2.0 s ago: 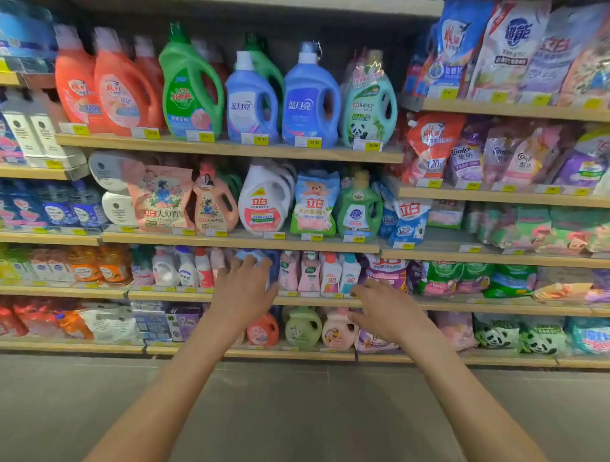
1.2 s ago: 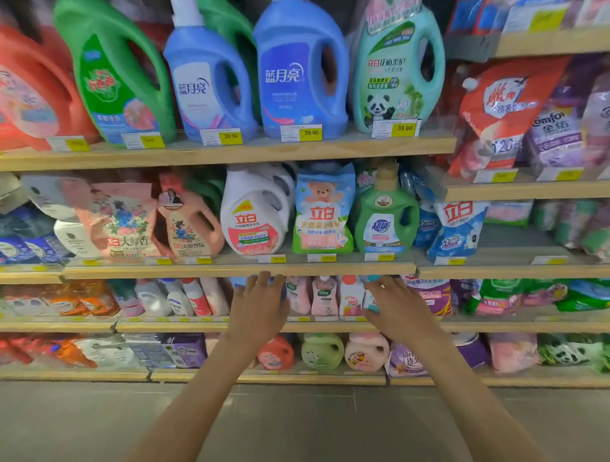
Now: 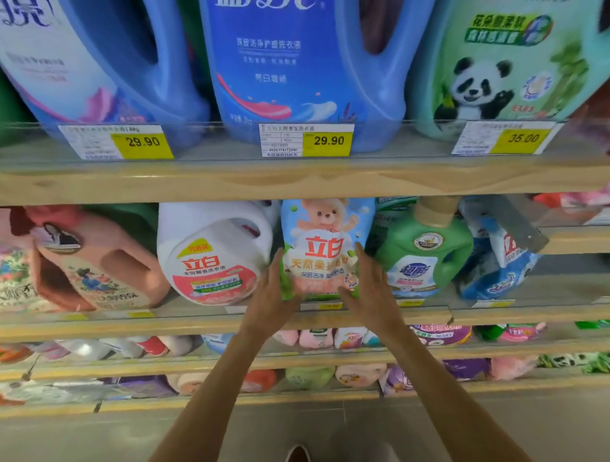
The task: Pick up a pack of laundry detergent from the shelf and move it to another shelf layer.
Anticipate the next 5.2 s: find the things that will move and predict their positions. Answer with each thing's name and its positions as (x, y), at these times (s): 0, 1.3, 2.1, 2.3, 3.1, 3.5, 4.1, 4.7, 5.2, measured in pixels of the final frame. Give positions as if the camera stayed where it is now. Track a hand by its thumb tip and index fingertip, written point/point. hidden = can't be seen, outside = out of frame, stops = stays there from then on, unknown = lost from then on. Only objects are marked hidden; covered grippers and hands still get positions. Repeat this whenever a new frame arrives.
blue and green teddy bear detergent bag: (322, 250) (315, 249) (333, 315) (366, 352) outside outside outside outside outside
left hand: (304, 296)/(279, 250) (308, 288)/(281, 250) (306, 354)/(286, 302) (338, 389)/(322, 336) outside outside outside outside outside
right hand: (339, 289)/(359, 244) (322, 273)/(342, 225) (353, 370)/(364, 297) (391, 409)/(401, 317) outside outside outside outside outside

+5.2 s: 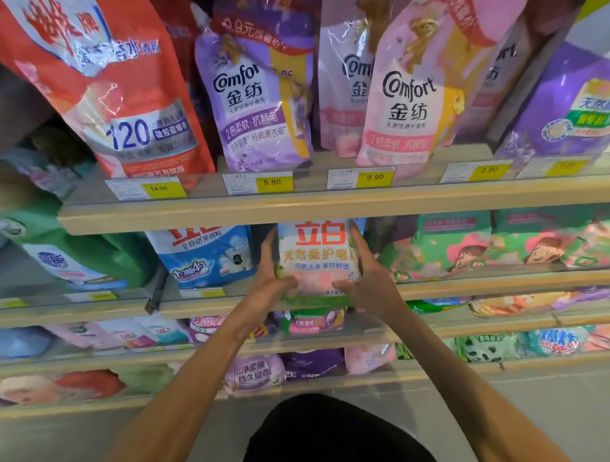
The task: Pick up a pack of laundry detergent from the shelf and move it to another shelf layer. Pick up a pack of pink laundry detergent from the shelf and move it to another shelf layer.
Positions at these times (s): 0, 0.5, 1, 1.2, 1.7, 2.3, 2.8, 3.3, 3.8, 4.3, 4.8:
blue and green teddy bear detergent bag: (317, 255) (320, 240) (325, 240) (328, 246) (328, 245) (331, 243) (331, 243) (331, 243) hidden hidden hidden
left hand: (297, 285)/(279, 229) (304, 266)/(291, 220) (314, 268)/(296, 224) (316, 268)/(301, 225) (316, 291)/(297, 238) (277, 337)/(272, 309) (206, 458)/(191, 411) outside unknown
right hand: (334, 284)/(349, 223) (339, 253)/(354, 209) (341, 252)/(351, 218) (347, 263)/(358, 222) (352, 279)/(351, 235) (359, 338)/(352, 311) (295, 409)/(285, 361) outside outside outside outside

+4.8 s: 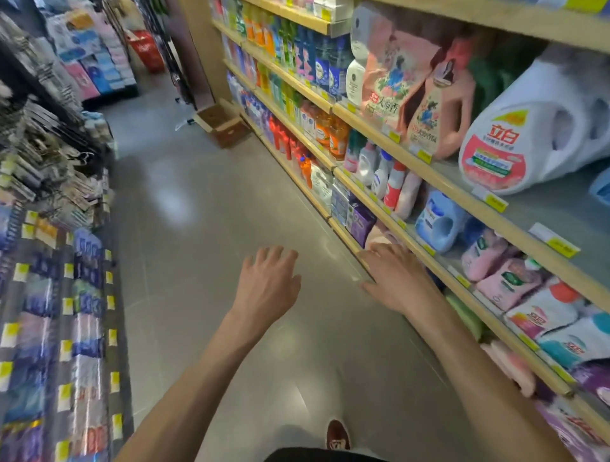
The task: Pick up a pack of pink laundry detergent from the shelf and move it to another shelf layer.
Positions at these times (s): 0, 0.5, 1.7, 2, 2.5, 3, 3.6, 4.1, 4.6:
pink floral detergent bag: (396, 81) (396, 81) (396, 81) (392, 75) (393, 76) (380, 58) (353, 65) (326, 108) (285, 203)
left hand: (297, 277)/(293, 257) (285, 198)/(283, 186) (331, 99)/(340, 89) (353, 94)/(366, 80) (359, 98)/(375, 77) (350, 81)/(364, 57) (330, 70)/(346, 57) (304, 111)/(318, 89) (288, 172)/(301, 157)
right hand: (358, 280)/(359, 253) (326, 206)/(332, 188) (374, 118)/(392, 103) (383, 118)/(403, 103) (380, 102)/(404, 97) (373, 85)/(396, 70) (344, 105)/(358, 78) (303, 157)/(324, 132) (246, 257)/(268, 250)

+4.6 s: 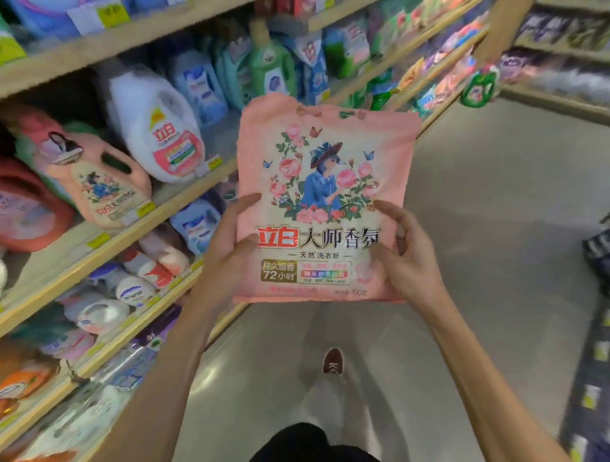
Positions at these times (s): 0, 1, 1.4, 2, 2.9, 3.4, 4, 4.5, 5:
pink floral detergent bag: (324, 202) (556, 77) (608, 26) outside outside outside outside outside outside
left hand: (255, 240)/(258, 199) (476, 105)/(496, 73) (535, 58)/(553, 27) (552, 7)/outside outside outside outside outside outside
right hand: (378, 250)/(376, 209) (571, 130)/(583, 96) outside outside outside outside outside outside outside

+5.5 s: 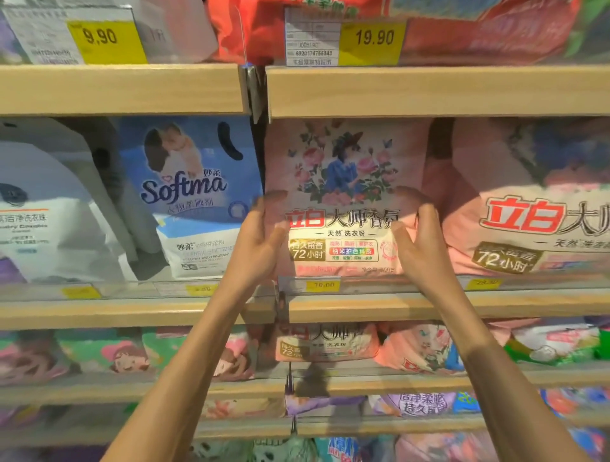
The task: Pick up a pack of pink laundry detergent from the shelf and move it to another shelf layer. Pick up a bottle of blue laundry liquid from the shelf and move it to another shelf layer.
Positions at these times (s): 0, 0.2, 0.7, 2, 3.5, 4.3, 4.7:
pink floral detergent bag: (343, 205) (338, 203) (333, 204) (354, 305) hidden hidden hidden
left hand: (288, 222)/(285, 199) (302, 250)/(288, 227) (300, 258)/(289, 217) outside unknown
right hand: (397, 220)/(410, 225) (373, 241)/(399, 225) (366, 255)/(401, 211) outside unknown

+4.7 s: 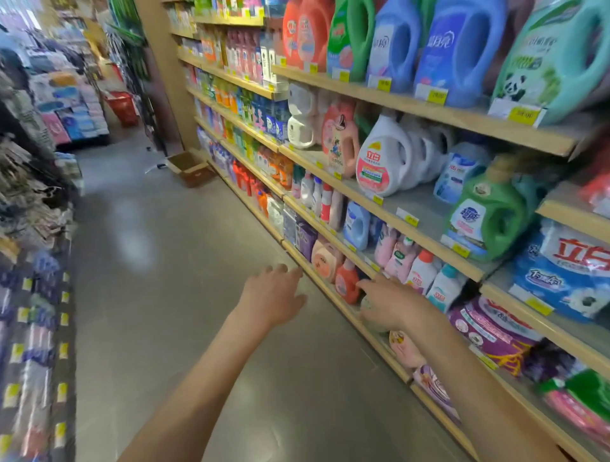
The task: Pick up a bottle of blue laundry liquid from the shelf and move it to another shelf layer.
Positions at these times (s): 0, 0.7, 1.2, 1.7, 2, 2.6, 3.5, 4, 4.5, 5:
left hand: (307, 294)/(299, 272) (305, 210)/(304, 202) (318, 197)/(318, 191) (311, 196)/(314, 193) (308, 202)/(313, 199) (328, 226)/(332, 222) (346, 235)/(349, 217) stops
right hand: (358, 311)/(358, 279) (339, 227)/(348, 216) (345, 216)/(356, 211) (331, 210)/(341, 206) (317, 214)/(329, 210) (329, 233)/(341, 229) (349, 225)/(364, 210) (350, 229)/(372, 212) (348, 231)/(361, 213) (346, 235)/(356, 219)

